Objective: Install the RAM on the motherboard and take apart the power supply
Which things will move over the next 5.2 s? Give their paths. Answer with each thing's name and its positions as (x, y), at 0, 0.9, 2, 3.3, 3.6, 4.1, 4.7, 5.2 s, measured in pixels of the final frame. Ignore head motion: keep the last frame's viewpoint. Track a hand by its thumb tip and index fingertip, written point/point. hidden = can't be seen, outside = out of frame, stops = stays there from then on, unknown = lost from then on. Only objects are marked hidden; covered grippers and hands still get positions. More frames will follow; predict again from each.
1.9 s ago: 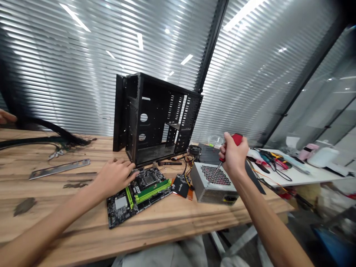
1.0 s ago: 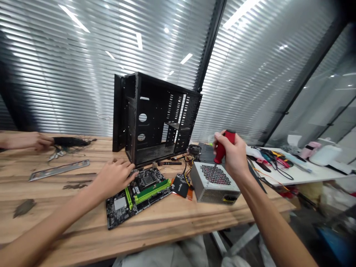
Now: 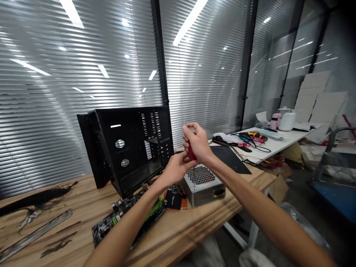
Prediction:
left hand: (200, 163)/(198, 159) (200, 162)/(197, 160) (201, 162)/(196, 162) (201, 166)/(199, 168) (201, 166)/(195, 165) (199, 162)/(199, 159) (202, 176)/(199, 178) (203, 179)/(199, 180)
right hand: (181, 126)/(185, 129) (188, 122)/(194, 136) (176, 128)/(184, 136) (180, 131)/(185, 140) (174, 131)/(184, 140) (187, 133)/(197, 138) (196, 141)/(191, 133) (192, 142)/(183, 137)

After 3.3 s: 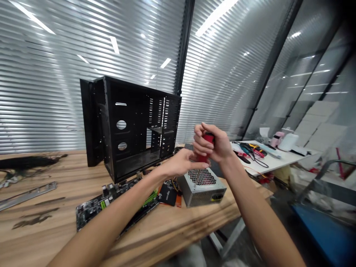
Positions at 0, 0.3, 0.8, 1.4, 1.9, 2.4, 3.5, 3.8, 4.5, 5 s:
red-handled screwdriver: (204, 156) (198, 158) (205, 157) (206, 158) (205, 158) (205, 158) (179, 137) (175, 134) (191, 138) (191, 145)
left hand: (213, 167)/(208, 169) (209, 167)/(202, 165) (207, 162)/(207, 159) (207, 178)/(203, 179) (209, 181)/(202, 181) (208, 180)/(200, 181) (192, 154)/(191, 157) (186, 150)/(186, 154) (190, 159)/(188, 163) (189, 160)/(189, 164)
right hand: (202, 123)/(202, 135) (194, 122)/(200, 135) (204, 128)/(212, 136) (216, 139)/(207, 129) (211, 139)/(199, 132) (199, 115)/(209, 119) (192, 174)/(193, 170) (186, 166)/(189, 171) (194, 131)/(197, 122) (188, 131)/(194, 128)

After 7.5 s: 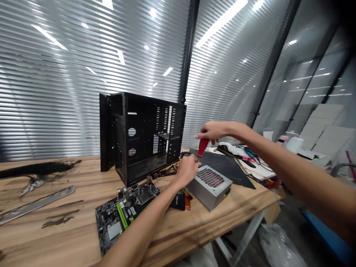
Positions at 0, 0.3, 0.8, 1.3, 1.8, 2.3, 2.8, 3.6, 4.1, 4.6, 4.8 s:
grey power supply unit: (210, 185) (209, 186) (208, 183) (211, 179) (210, 176) (211, 179) stops
left hand: (200, 163)/(198, 163) (200, 164)/(199, 165) (199, 165)/(199, 165) (204, 165)/(202, 165) (204, 166)/(204, 167) (207, 167)/(201, 167) (204, 166)/(205, 168) (207, 166)/(199, 167) (208, 166)/(202, 167) (207, 166)/(202, 167) (205, 166)/(197, 167)
right hand: (193, 141)/(204, 142) (192, 145)/(209, 146) (195, 143)/(200, 142) (194, 141)/(206, 141) (199, 141)/(205, 145) (206, 141)/(202, 142) (205, 144)/(203, 145) (203, 145)/(201, 144) (202, 143)/(205, 143) (200, 139)/(211, 143) (206, 145)/(200, 143)

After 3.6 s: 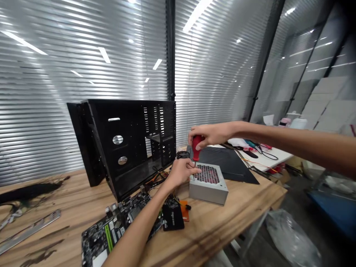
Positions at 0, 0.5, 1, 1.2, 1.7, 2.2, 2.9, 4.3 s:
left hand: (203, 171)/(195, 171) (204, 171)/(198, 172) (203, 171)/(199, 171) (201, 171)/(193, 172) (202, 170)/(202, 170) (201, 168)/(198, 172) (203, 170)/(199, 177) (197, 178)/(192, 179)
right hand: (195, 150)/(193, 147) (194, 147)/(198, 146) (191, 143)/(205, 144) (199, 148)/(192, 147) (197, 150)/(193, 146) (196, 146)/(187, 142) (193, 142)/(197, 141) (193, 132)/(203, 131)

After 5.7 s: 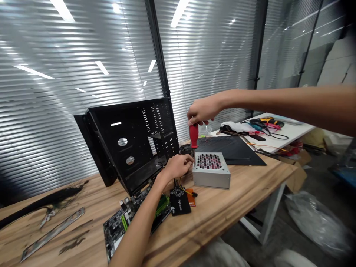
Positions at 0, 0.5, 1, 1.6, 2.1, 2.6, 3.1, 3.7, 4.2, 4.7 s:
red-handled screwdriver: (194, 142) (193, 143) (193, 143) (194, 143) (191, 144) (190, 146) (193, 143) (184, 146) (190, 145) (195, 145)
left hand: (190, 163)/(192, 163) (196, 164)/(196, 165) (194, 164)/(195, 165) (196, 165)/(195, 166) (196, 166)/(195, 167) (198, 166)/(194, 167) (199, 164)/(195, 165) (195, 163)/(190, 165) (197, 157)/(194, 161) (199, 155)/(201, 157)
right hand: (187, 126)/(197, 125) (187, 127)/(195, 127) (188, 126)/(196, 126) (188, 127)/(197, 126) (178, 127)/(192, 126) (183, 128)/(185, 132) (185, 126)/(187, 123) (177, 131)/(181, 128) (184, 125)/(183, 123) (179, 128)/(181, 129)

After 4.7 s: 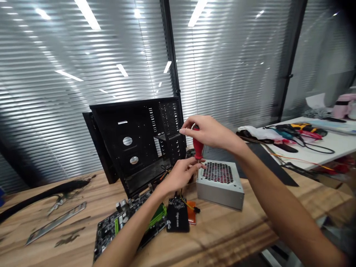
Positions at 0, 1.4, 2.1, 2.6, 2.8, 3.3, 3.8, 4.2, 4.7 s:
red-handled screwdriver: (199, 152) (197, 153) (197, 153) (197, 153) (196, 153) (201, 147) (211, 142) (210, 142) (212, 138)
left hand: (204, 164)/(207, 166) (206, 167)/(199, 170) (205, 169)/(198, 171) (205, 170)/(195, 170) (203, 179)/(197, 175) (199, 175)/(198, 176) (190, 186)/(193, 182) (192, 186)/(192, 184) (195, 168)/(197, 169)
right hand: (180, 130)/(184, 132) (179, 134)/(186, 137) (179, 137)/(185, 136) (178, 138)/(185, 139) (179, 136)/(188, 138) (187, 119)/(197, 127) (196, 115)/(206, 123) (197, 116)/(207, 122) (203, 116)/(210, 121)

